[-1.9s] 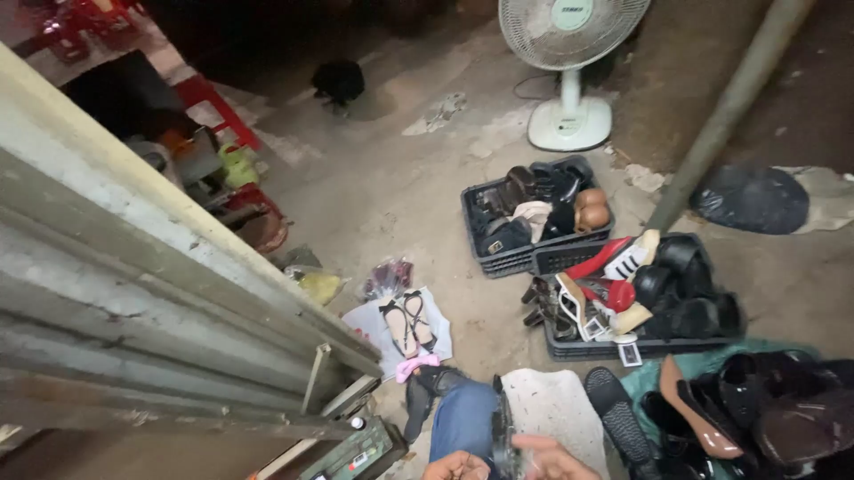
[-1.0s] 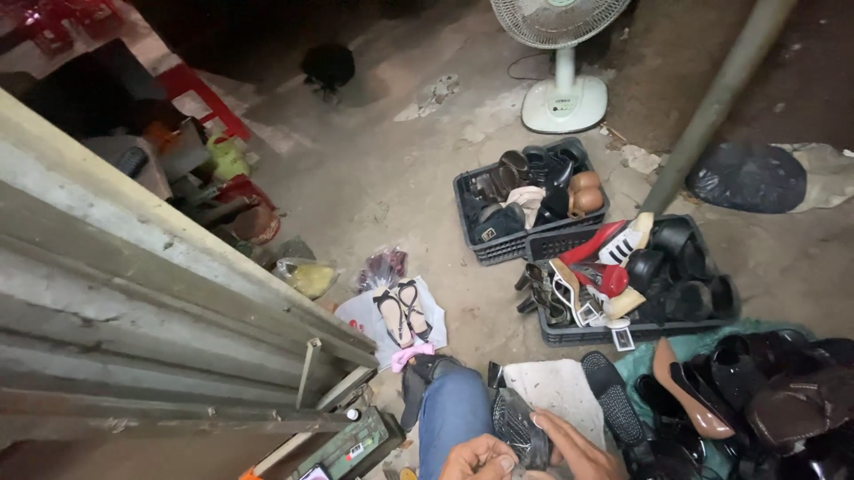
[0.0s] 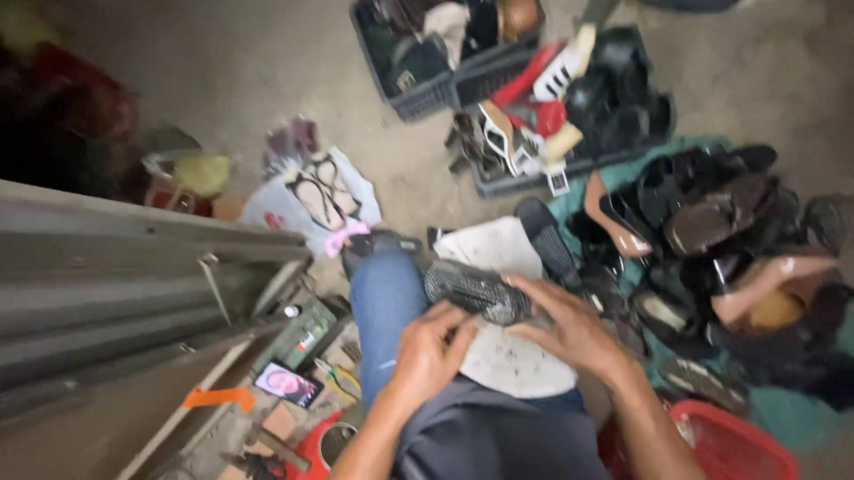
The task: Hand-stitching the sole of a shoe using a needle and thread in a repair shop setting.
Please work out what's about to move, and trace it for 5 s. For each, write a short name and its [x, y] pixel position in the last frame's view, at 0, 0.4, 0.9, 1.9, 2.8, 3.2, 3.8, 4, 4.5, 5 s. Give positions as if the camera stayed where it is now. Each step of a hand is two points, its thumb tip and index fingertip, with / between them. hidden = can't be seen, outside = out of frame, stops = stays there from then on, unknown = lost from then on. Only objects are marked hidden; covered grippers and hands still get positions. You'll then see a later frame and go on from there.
stitching awl needle: [470, 321] [472, 313] [472, 317] [475, 319] [476, 313] [371, 364] [251, 418] [305, 396] [480, 326] [491, 323]
white thread: [390, 364] [392, 356] [391, 353] [396, 353] [392, 355] [430, 337] [421, 358] [451, 323] [480, 324] [401, 364]
left hand: [473, 327]/[471, 330] [477, 315]/[468, 331] [482, 321]/[472, 327] [481, 317]/[479, 292] [482, 314]/[484, 283] [371, 373]/[374, 341] [259, 415]/[248, 402] [421, 347]/[420, 322] [485, 330]/[496, 325] [483, 339]/[494, 316]
right hand: [516, 336]/[509, 280] [510, 335]/[505, 279] [506, 334]/[499, 278] [506, 336]/[502, 281] [508, 335]/[501, 280] [514, 334]/[506, 279] [514, 333]/[503, 278] [515, 334]/[506, 277] [554, 288]/[559, 285] [533, 324]/[526, 306]

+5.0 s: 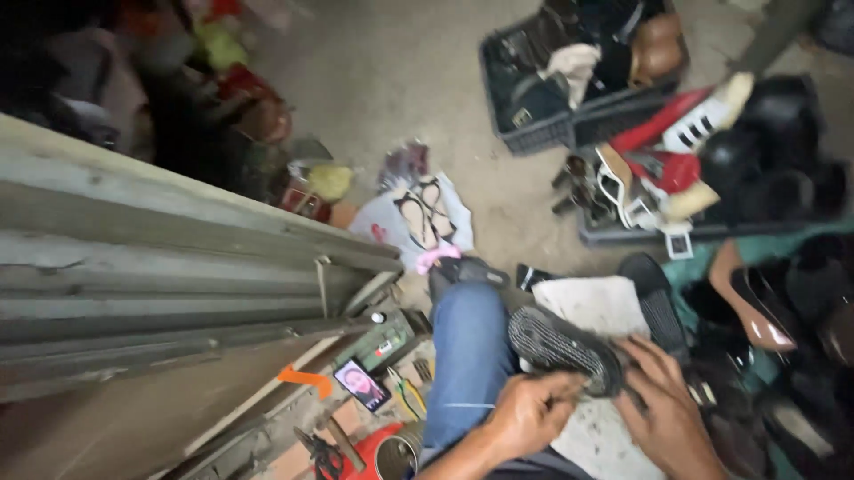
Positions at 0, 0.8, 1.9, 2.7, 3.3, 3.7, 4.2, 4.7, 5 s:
black sandal with white-stitched sole: [566, 351] [564, 361] [518, 438] [513, 401] [563, 386] [569, 395] [559, 399] [555, 397] [537, 372]
stitching awl needle: [576, 391] [577, 395] [449, 417] [484, 373] [514, 352] [529, 352] [519, 357] hidden hidden
white thread: [474, 405] [470, 425] hidden hidden hidden hidden hidden hidden hidden
left hand: [565, 406]/[581, 384] [562, 410]/[580, 398] [434, 468]/[442, 419] [461, 407]/[475, 381] [486, 387]/[504, 358] [502, 386]/[521, 355] [494, 390]/[518, 356] [513, 383]/[534, 356] [485, 377]/[513, 362]
right hand: [621, 403]/[617, 380] [595, 409]/[596, 392] [573, 414]/[573, 419] [517, 390]/[536, 369] [553, 366]/[570, 352] [559, 375]/[575, 365] [549, 378]/[564, 361] [557, 390]/[579, 361] [539, 390]/[560, 349]

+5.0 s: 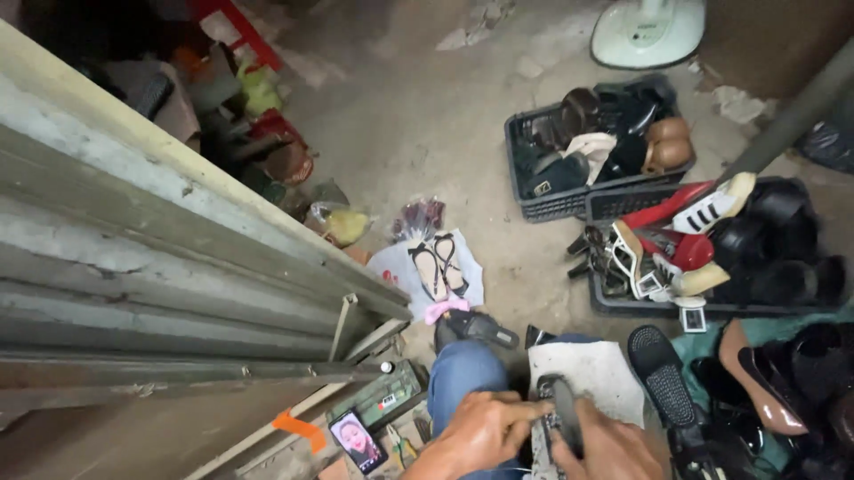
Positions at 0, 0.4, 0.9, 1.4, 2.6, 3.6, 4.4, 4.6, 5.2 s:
black sandal with white-stitched sole: [560, 427] [535, 421] [524, 475] [522, 472] [530, 467] [590, 432] [597, 441] [607, 442] [578, 409]
stitching awl needle: hidden hidden [514, 396] [515, 396] [464, 422] [524, 416] [526, 405] [523, 401] [342, 468]
white thread: hidden hidden [499, 459] [511, 449] [489, 456] [538, 389] [542, 390] [544, 391] [444, 407]
left hand: [518, 424]/[547, 410] [498, 425]/[525, 414] [501, 409]/[504, 408] [508, 406]/[505, 407] [471, 432]/[439, 436] [541, 413]/[536, 419] [544, 405]/[527, 409] [543, 403]/[544, 400] [337, 457]/[343, 460]
right hand: [563, 445]/[584, 404] [536, 435]/[560, 405] [626, 371]/[631, 349] [568, 434]/[554, 428] [557, 420]/[538, 371] [638, 475]/[646, 415] outside/[656, 429] outside/[672, 427] [616, 429]/[614, 380]

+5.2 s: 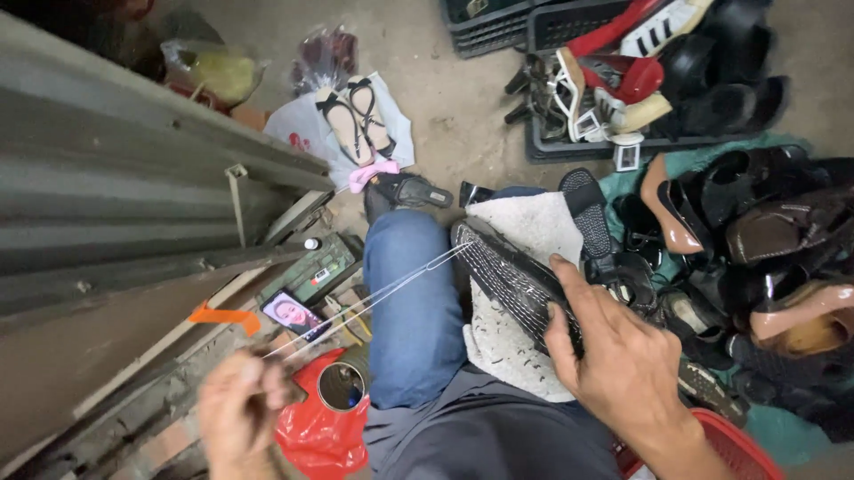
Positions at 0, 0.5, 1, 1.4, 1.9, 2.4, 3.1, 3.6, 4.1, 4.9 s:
black sandal with white-stitched sole: [520, 287] [481, 268] [470, 290] [458, 297] [467, 293] [477, 289] [489, 294] [488, 299] [494, 300] [534, 280]
stitching awl needle: [260, 380] [336, 330] [405, 285] [405, 277] [406, 272] [456, 283] [454, 272] [449, 266] [454, 266] [474, 263]
white thread: [374, 297] [353, 315] [439, 242] [486, 246] [468, 246] [417, 288] [413, 292] [541, 287] [417, 290] [417, 290]
left hand: [252, 371]/[259, 372] [146, 434]/[160, 450] [405, 276]/[390, 248] [411, 266]/[410, 256] [408, 296]/[401, 262] [448, 286]/[451, 263] [443, 283]/[455, 257] [443, 284]/[457, 258] [443, 287]/[459, 261] [473, 288]/[481, 251]
right hand: [563, 307]/[566, 255] [520, 290]/[515, 246] [491, 343]/[494, 275] [601, 245]/[617, 219] [479, 250]/[483, 243] [478, 249]/[479, 228] [502, 247]/[521, 243] [572, 339]/[585, 341] [505, 420]/[523, 288] [527, 312]/[531, 289]

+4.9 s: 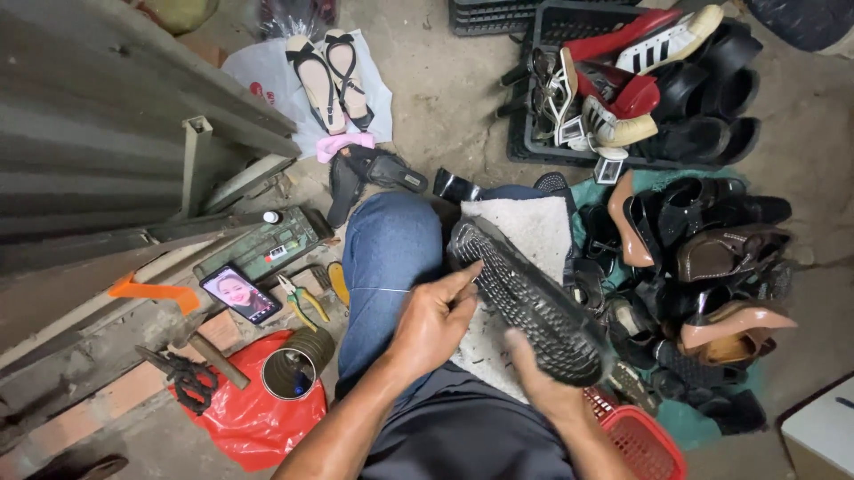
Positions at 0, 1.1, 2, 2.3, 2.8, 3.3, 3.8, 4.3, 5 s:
black sandal with white-stitched sole: [528, 301] [586, 301] [577, 318] [542, 337] [482, 322] [459, 333] [450, 324] [459, 322] [462, 322]
stitching awl needle: [470, 277] [494, 280] [487, 285] [482, 287] hidden hidden hidden hidden hidden
left hand: [466, 304]/[478, 266] [463, 322]/[485, 286] [452, 319]/[485, 288] [451, 310]/[484, 286] [449, 322]/[465, 298] [435, 340]/[435, 338] [431, 329]/[429, 331] stops
right hand: [519, 335]/[526, 311] [600, 331]/[609, 315] [552, 333]/[548, 336] [527, 349]/[558, 310] [486, 336]/[487, 308] [561, 313]/[578, 318] [483, 337]/[480, 331] [530, 313]/[517, 302] [494, 336]/[485, 326]

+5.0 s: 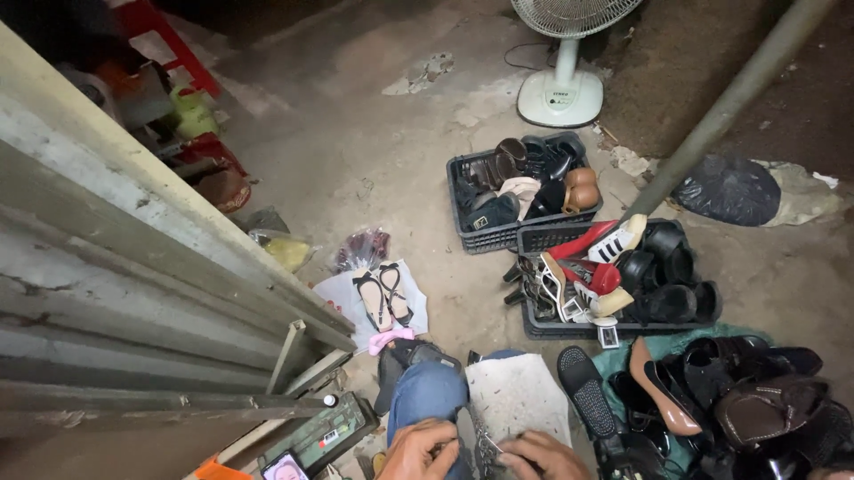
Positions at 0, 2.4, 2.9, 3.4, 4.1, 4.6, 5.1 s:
black sandal with white-stitched sole: [478, 447] hidden [521, 437] [541, 423] [543, 428] [550, 433] [549, 433]
stitching awl needle: hidden hidden hidden [446, 413] [481, 419] [480, 411] [479, 408]
white thread: hidden hidden hidden [461, 402] [433, 405] [431, 408] [445, 406]

